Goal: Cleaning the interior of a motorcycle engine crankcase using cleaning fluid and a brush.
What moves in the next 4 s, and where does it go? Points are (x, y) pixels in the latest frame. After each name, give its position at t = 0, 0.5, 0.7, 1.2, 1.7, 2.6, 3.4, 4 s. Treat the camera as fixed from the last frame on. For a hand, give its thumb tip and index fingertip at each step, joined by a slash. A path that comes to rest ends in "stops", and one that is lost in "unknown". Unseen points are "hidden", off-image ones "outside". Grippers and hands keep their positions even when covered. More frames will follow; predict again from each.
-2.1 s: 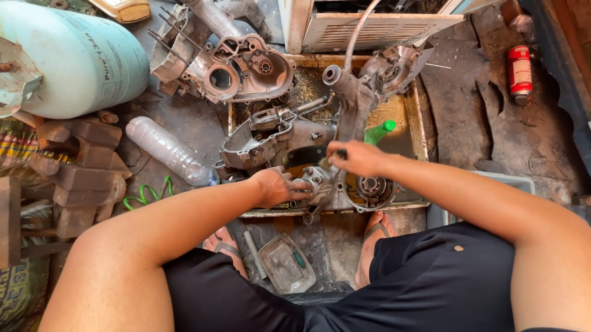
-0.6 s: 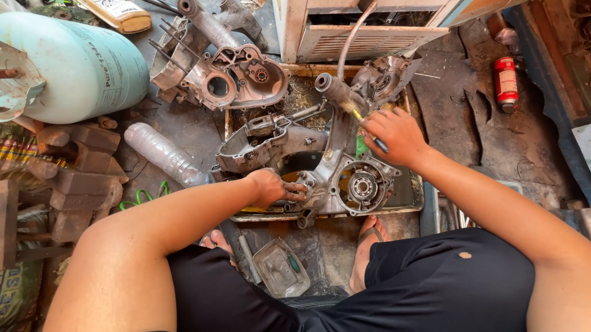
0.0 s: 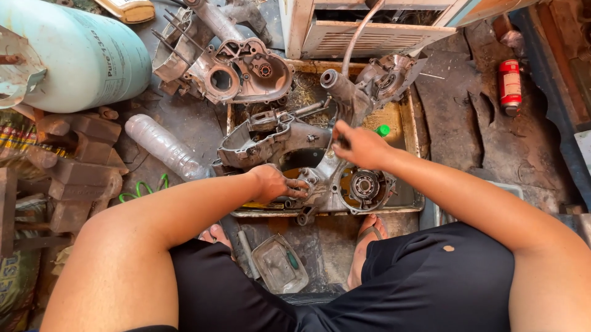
small dark-handled cleaning brush: (338, 144) (330, 143) (323, 125) (324, 136) (326, 149) (328, 150) (330, 154) (348, 185)
left hand: (275, 194)/(307, 197) (274, 196)/(305, 197) (274, 195)/(305, 195) (274, 196)/(305, 197) (275, 195)/(306, 198) (304, 193)/(317, 180) (293, 193)/(317, 180) (315, 193)/(323, 169)
right hand: (333, 155)/(335, 144) (326, 136)/(335, 142) (323, 134)/(329, 126) (320, 142)/(329, 148) (314, 150)/(316, 157) (325, 151)/(326, 151) (335, 170)/(337, 168) (341, 188)/(347, 187)

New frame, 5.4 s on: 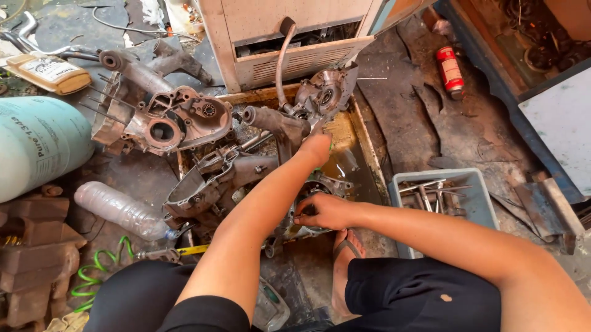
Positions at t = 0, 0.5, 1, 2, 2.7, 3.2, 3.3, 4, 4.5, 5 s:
small dark-handled cleaning brush: (306, 213) (305, 211) (300, 206) (293, 171) (279, 188) (269, 195) (270, 174) (267, 167) (281, 189) (286, 168)
green plastic bottle: (319, 166) (339, 143) (234, 198) (215, 186) (209, 222) (217, 242) (227, 246) (239, 246) (236, 247) (234, 249)
crankcase half with long arm and bearing: (294, 183) (286, 185) (282, 189) (284, 198) (284, 198) (284, 198) (282, 199) (290, 196) stops
left hand: (327, 158)/(323, 140) (349, 129)/(341, 110) (271, 159)/(272, 151) (265, 180)/(265, 180) (243, 184)/(239, 188) (253, 229)/(246, 222) (260, 241)/(252, 231) (259, 249)/(258, 235) stops
right hand: (293, 223)/(294, 222) (295, 213)/(298, 216) (292, 210)/(296, 212) (292, 170)/(299, 166) (276, 191)/(280, 192) (267, 202)/(271, 197) (280, 196)/(277, 186) (277, 187)/(273, 182) (276, 192)/(283, 197) (279, 171)/(289, 180)

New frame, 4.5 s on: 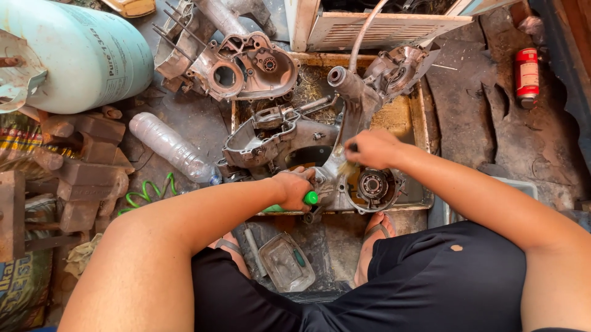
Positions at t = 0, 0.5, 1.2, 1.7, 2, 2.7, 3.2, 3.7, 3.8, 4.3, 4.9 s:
small dark-handled cleaning brush: (350, 155) (361, 135) (348, 161) (345, 172) (347, 155) (346, 174) (337, 194) (332, 191) (334, 185) (333, 184) (339, 167)
green plastic bottle: (287, 203) (285, 204) (285, 204) (285, 204) (285, 204) (284, 203) (284, 203) (275, 173) (272, 162) (265, 151) (264, 178)
left hand: (306, 209)/(306, 197) (307, 211)/(306, 198) (308, 210)/(307, 196) (307, 210)/(307, 196) (308, 210)/(308, 196) (307, 211)/(307, 197) (308, 210)/(307, 197) (312, 160)/(301, 151) (308, 151)/(298, 144) (294, 125)/(281, 133) (297, 161)/(287, 158)
right hand: (345, 157)/(349, 163) (354, 136)/(361, 147) (344, 168)/(344, 166) (341, 177)/(342, 176) (346, 164)/(350, 165) (339, 184)/(338, 183) (334, 204)/(332, 203) (331, 199)/(330, 198) (328, 194)/(326, 192) (329, 191)/(327, 190) (333, 176)/(339, 176)

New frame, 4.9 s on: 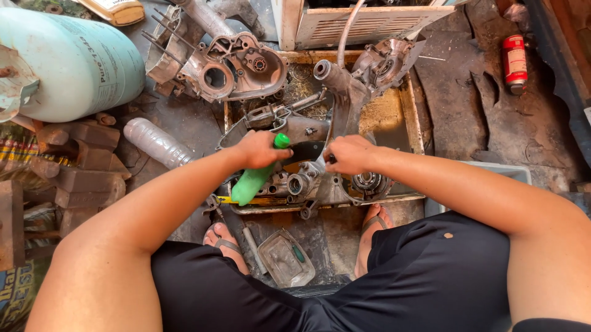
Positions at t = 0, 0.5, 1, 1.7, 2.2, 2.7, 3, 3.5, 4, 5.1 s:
small dark-handled cleaning brush: (331, 160) (328, 179) (334, 179) (335, 161) (336, 167) (333, 174) (337, 169) (335, 185) (333, 179) (346, 142)
green plastic bottle: (258, 173) (275, 207) (267, 201) stops
left hand: (289, 155)/(280, 154) (309, 201)/(303, 193) (301, 204)/(296, 194) stops
right hand: (324, 168)/(331, 169) (323, 187)/(329, 185) (327, 192)/(331, 190) (332, 168)/(338, 168) (332, 178)/(335, 175) (321, 185)/(320, 185) (333, 174)/(331, 174) (329, 196)/(332, 197) (331, 186)/(338, 184) (340, 148)/(346, 150)

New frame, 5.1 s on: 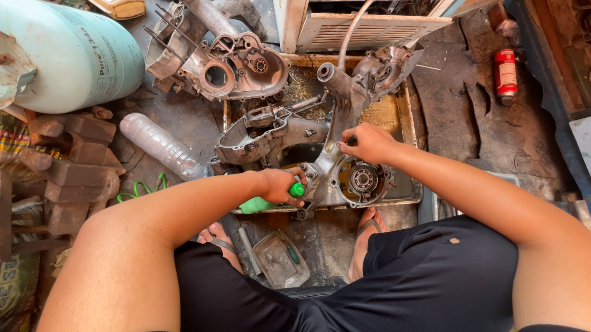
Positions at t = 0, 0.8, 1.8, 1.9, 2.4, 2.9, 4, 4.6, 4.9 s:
small dark-handled cleaning brush: (344, 143) (326, 151) (342, 156) (342, 156) (348, 141) (350, 143) (343, 151) (339, 169) (333, 180)
green plastic bottle: (266, 200) (264, 199) (279, 195) (275, 202) (281, 192) (309, 174) (277, 187) (273, 193) (274, 194)
left hand: (302, 205)/(291, 195) (300, 206)/(290, 196) (314, 192)/(305, 188) (319, 189)/(307, 188) (332, 172)/(319, 169) (325, 181)/(311, 171) (307, 194)/(300, 190) stops
right hand: (338, 148)/(344, 151) (320, 155)/(326, 160) (335, 160)/(332, 161) (337, 160)/(335, 161) (346, 144)/(351, 143) (348, 148)/(354, 148) (339, 157)/(342, 156) (329, 174)/(329, 174) (331, 185)/(329, 185)

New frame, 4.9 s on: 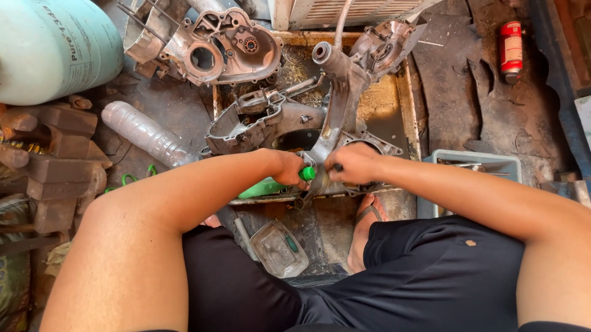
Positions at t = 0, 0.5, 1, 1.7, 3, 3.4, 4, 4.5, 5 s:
small dark-handled cleaning brush: (333, 170) (342, 136) (337, 141) (360, 115) (337, 142) (340, 146) (329, 194) (333, 185) (327, 185)
left hand: (309, 188)/(296, 176) (308, 189)/(297, 176) (308, 189)/(297, 176) (306, 190)/(298, 177) (304, 189)/(297, 177) (306, 189)/(297, 177) (305, 190)/(298, 177) (292, 191)/(286, 179) (291, 195)/(284, 182)
right hand: (331, 175)/(329, 175) (342, 136)/(343, 137) (333, 149)/(334, 152) (356, 117)/(362, 117) (331, 154)/(332, 158) (333, 161)/(332, 159) (326, 202)/(329, 194) (330, 194)/(336, 187) (327, 190)/(329, 189)

